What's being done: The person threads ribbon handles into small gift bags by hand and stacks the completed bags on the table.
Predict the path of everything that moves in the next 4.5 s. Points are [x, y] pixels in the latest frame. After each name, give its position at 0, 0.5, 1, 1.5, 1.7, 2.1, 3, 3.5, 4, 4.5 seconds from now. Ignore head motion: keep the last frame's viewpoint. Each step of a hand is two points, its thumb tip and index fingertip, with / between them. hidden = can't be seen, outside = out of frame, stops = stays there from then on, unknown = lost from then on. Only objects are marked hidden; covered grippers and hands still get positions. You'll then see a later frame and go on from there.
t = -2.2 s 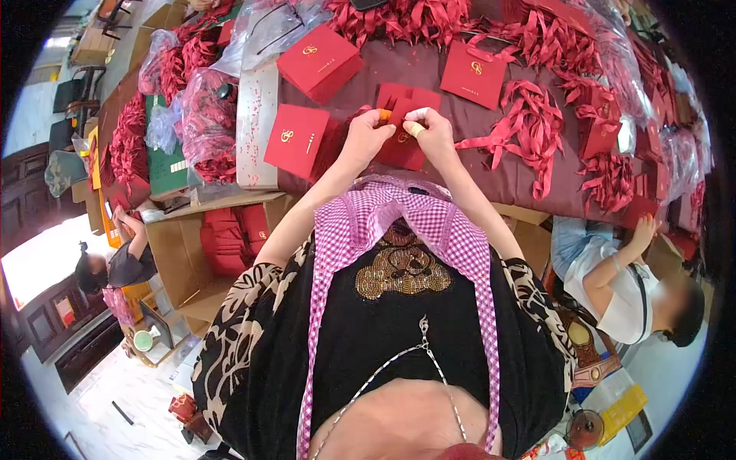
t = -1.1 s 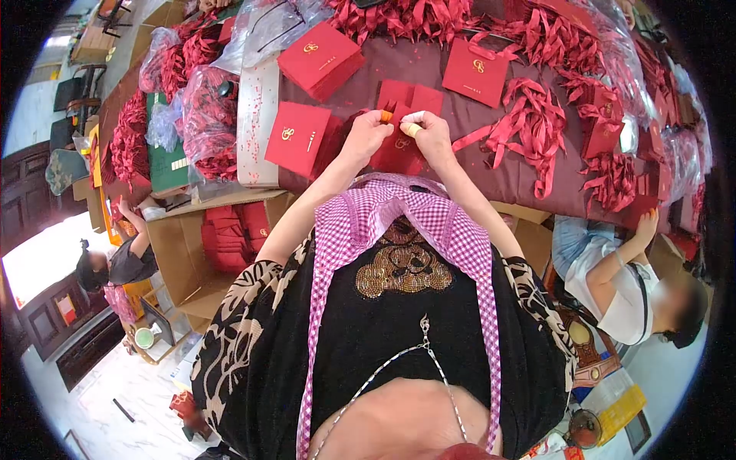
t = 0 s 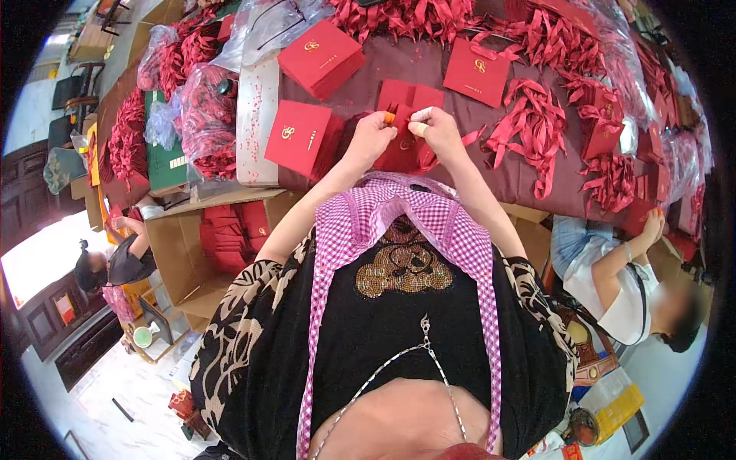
red gift bag with gold logo: [401, 145] [400, 144] [405, 127] [406, 127] [406, 128] [403, 128] [404, 131] [405, 140] [406, 134] [406, 134]
red ribbon handle: [468, 139] [470, 139] [440, 161] [439, 164] [439, 163] [436, 162] [435, 144] [439, 145] stops
left hand: [395, 129]/[399, 121] [394, 131]/[398, 120] [394, 105]/[403, 93] [397, 98]/[406, 94] [399, 101]/[406, 98] stops
right hand: [411, 124]/[413, 119] [413, 127]/[413, 121] [430, 133]/[431, 126] [433, 139]/[433, 132] [431, 136]/[431, 129] [425, 131]/[426, 124] [416, 104]/[418, 100] [422, 101]/[421, 98] [420, 102]/[420, 96] [416, 109]/[415, 105]

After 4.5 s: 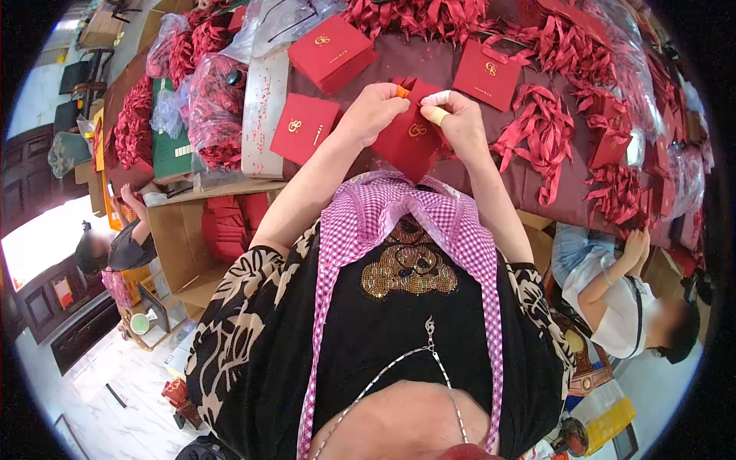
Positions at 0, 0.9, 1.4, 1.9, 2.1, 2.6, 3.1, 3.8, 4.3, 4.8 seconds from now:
red gift bag with gold logo: [413, 133] [414, 135] [416, 132] [413, 146] [412, 146] [412, 145] [413, 144] [411, 148] [409, 166] [416, 149]
red ribbon handle: [446, 151] hidden hidden hidden hidden hidden hidden hidden hidden [461, 169]
left hand: [408, 105]/[415, 100] [406, 108]/[413, 103] [408, 92]/[423, 86] [420, 117]/[425, 113] [415, 114]/[418, 110] [411, 115]/[417, 110] [413, 114]/[416, 108] [414, 113]/[419, 105] [416, 111]/[422, 102] [411, 113]/[426, 110]
right hand: [424, 108]/[424, 104] [434, 102]/[435, 97] [450, 99]/[454, 92] [455, 117]/[460, 112] [452, 122]/[457, 116] [454, 114]/[457, 108] [456, 110]/[463, 105] [435, 116]/[439, 112] [434, 114]/[436, 112] [438, 115]/[449, 104]

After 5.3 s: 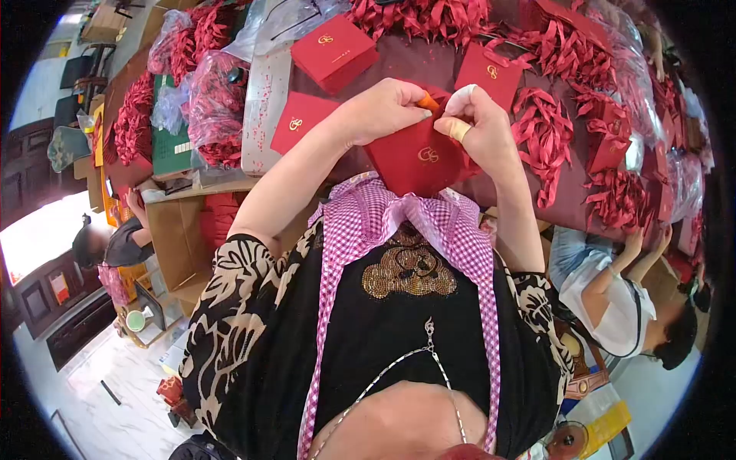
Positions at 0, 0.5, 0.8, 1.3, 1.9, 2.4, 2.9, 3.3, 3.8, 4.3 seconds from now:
red gift bag with gold logo: [420, 153] [427, 156] [428, 151] [426, 147] [421, 142] [410, 116] [414, 103] [416, 118] [417, 124] [417, 134]
red ribbon handle: [467, 164] [460, 141] [433, 102] [430, 100] [441, 108] [451, 87] [430, 72] [428, 90] [428, 104] [436, 105]
left hand: [426, 117]/[438, 112] [430, 120]/[436, 124] [404, 76]/[406, 83] [372, 62]/[371, 56] [389, 125]/[384, 116] [381, 102]/[377, 108] [381, 112]/[388, 106] [390, 123]/[390, 118] [397, 132]/[398, 128] [398, 133]/[403, 130]
right hand: [440, 123]/[454, 111] [453, 112]/[451, 91] [460, 118]/[462, 111] [459, 112]/[460, 107] [461, 117]/[448, 103] [538, 119]/[525, 106] [486, 114]/[484, 106] [429, 119]/[428, 112] [418, 131]/[414, 128] [417, 131]/[415, 128]

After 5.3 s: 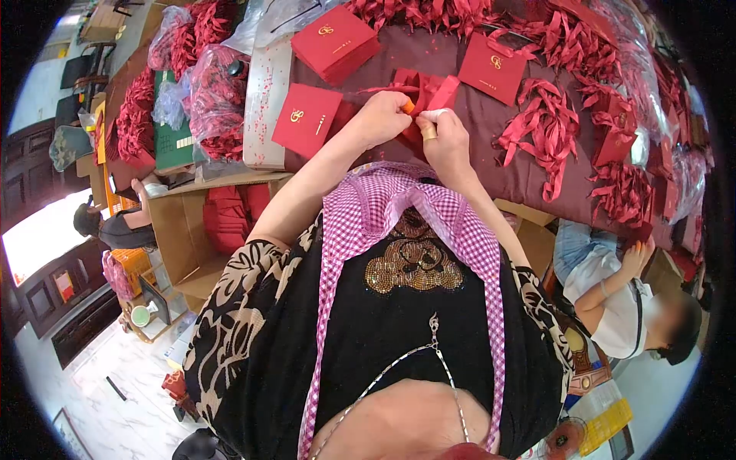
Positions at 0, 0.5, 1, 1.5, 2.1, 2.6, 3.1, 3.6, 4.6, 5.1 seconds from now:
red gift bag with gold logo: [421, 115] [420, 108] [431, 121] [435, 121] [446, 162] [444, 128] [437, 142] [416, 124] [497, 66] [499, 70]
red gift bag with gold logo: [405, 79] [405, 79] [405, 79] [405, 79] [405, 79] [405, 79] [405, 79] [405, 79] [427, 100] [422, 100]
red ribbon handle: [442, 92] [443, 85] [447, 103] [446, 107] [429, 109] [441, 77] [447, 111] [414, 94] hidden hidden
left hand: [405, 121]/[410, 118] [414, 114]/[414, 109] [414, 127]/[419, 123] [421, 137]/[417, 131] [417, 130]/[413, 128] [412, 119]/[415, 113] [420, 123]/[430, 128] [396, 103]/[408, 102] [408, 99]/[387, 84] [398, 96]/[386, 88]
right hand: [420, 119]/[428, 118] [424, 112]/[431, 111] [427, 128]/[435, 124] [434, 143]/[434, 140] [454, 145]/[454, 140] [466, 102]/[468, 97] [470, 82]/[470, 84] [445, 158]/[461, 105] [501, 100]/[501, 75] [494, 162]/[499, 153]

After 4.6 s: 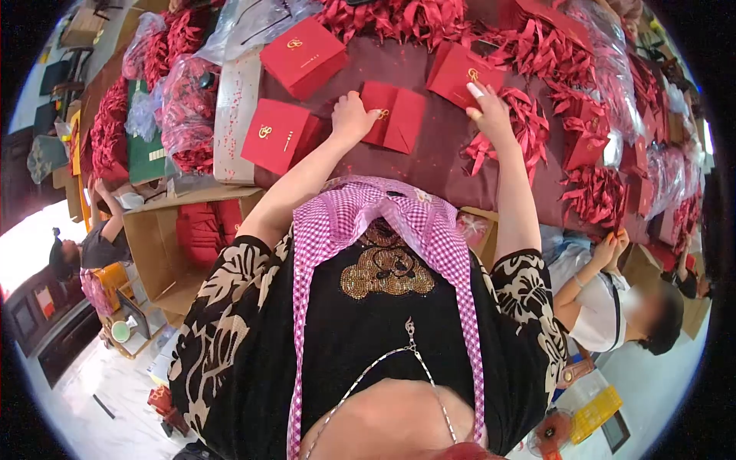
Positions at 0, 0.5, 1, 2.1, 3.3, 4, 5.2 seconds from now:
red gift bag with gold logo: [393, 117] [388, 118] [376, 136] [369, 135] [381, 139] [377, 138] [380, 158]
red ribbon handle: [478, 149] [478, 149] [488, 133] [443, 141] [442, 141] [447, 135] [473, 135]
left hand: [375, 112]/[355, 97] [366, 110]/[354, 101] [359, 113]/[354, 106] [348, 112]/[349, 105] [355, 115]/[358, 109] [355, 115]/[359, 107] [378, 124]/[389, 118]
right hand: [470, 110]/[471, 86] [462, 172]/[467, 163] [463, 150]/[464, 142] [467, 126]/[465, 116] [470, 149]/[468, 141] [438, 169]/[447, 169] [411, 118]/[413, 109]

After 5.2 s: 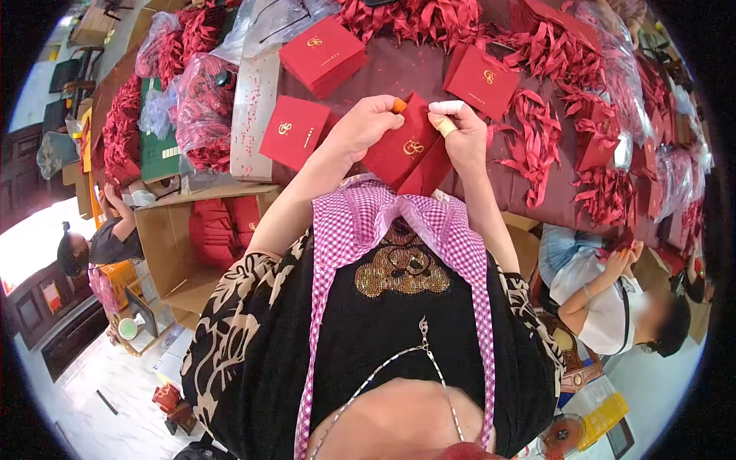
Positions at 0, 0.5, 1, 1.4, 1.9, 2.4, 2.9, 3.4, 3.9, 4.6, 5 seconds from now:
red gift bag with gold logo: [409, 149] [410, 151] [411, 154] [412, 170] [419, 154] [423, 155] [424, 155] [423, 155] [431, 158] [418, 140] [405, 121]
red ribbon handle: [492, 133] [489, 135] [489, 137] [485, 135] [474, 140] [462, 144] [450, 126] [447, 124] [420, 106] [443, 121] [427, 103]
left hand: [402, 120]/[412, 115] [404, 120]/[411, 114] [404, 117]/[408, 111] [406, 116]/[410, 107] [410, 119]/[423, 110] [417, 116]/[421, 113] [414, 116]/[415, 113] [413, 115]/[415, 111] [367, 77]/[371, 80] [388, 127]/[380, 124] [372, 115]/[364, 118]
right hand: [433, 115]/[434, 107] [424, 118]/[427, 114] [422, 115]/[425, 110] [421, 114]/[425, 114] [432, 121]/[437, 101] [447, 110]/[439, 92] [440, 113]/[431, 102] [439, 111]/[437, 105] [460, 118]/[457, 113] [455, 100]/[450, 83] [456, 130]/[451, 122]

